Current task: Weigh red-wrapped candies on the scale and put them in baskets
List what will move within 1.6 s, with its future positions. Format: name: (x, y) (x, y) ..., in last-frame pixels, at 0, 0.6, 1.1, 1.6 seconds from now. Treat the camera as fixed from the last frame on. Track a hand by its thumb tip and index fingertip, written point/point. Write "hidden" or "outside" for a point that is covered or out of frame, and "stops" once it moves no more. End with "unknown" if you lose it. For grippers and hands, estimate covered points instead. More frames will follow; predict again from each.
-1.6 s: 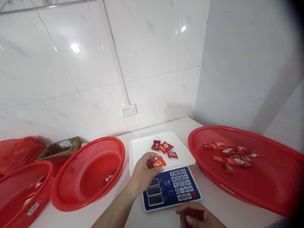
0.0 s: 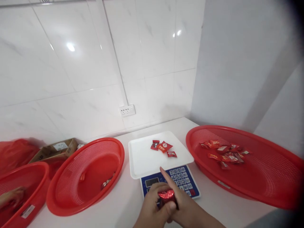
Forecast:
bunch of shiny dark red candies: (167, 196) (138, 182) (148, 197) (147, 196)
small red-wrapped candy: (171, 154) (171, 154) (147, 153) (97, 162)
left hand: (173, 204)/(174, 190) (137, 173)/(140, 170) (149, 195)/(155, 192) (148, 191)/(154, 189)
right hand: (161, 209)/(160, 169) (172, 156)/(168, 152) (147, 156)/(147, 155) (152, 141)/(152, 140)

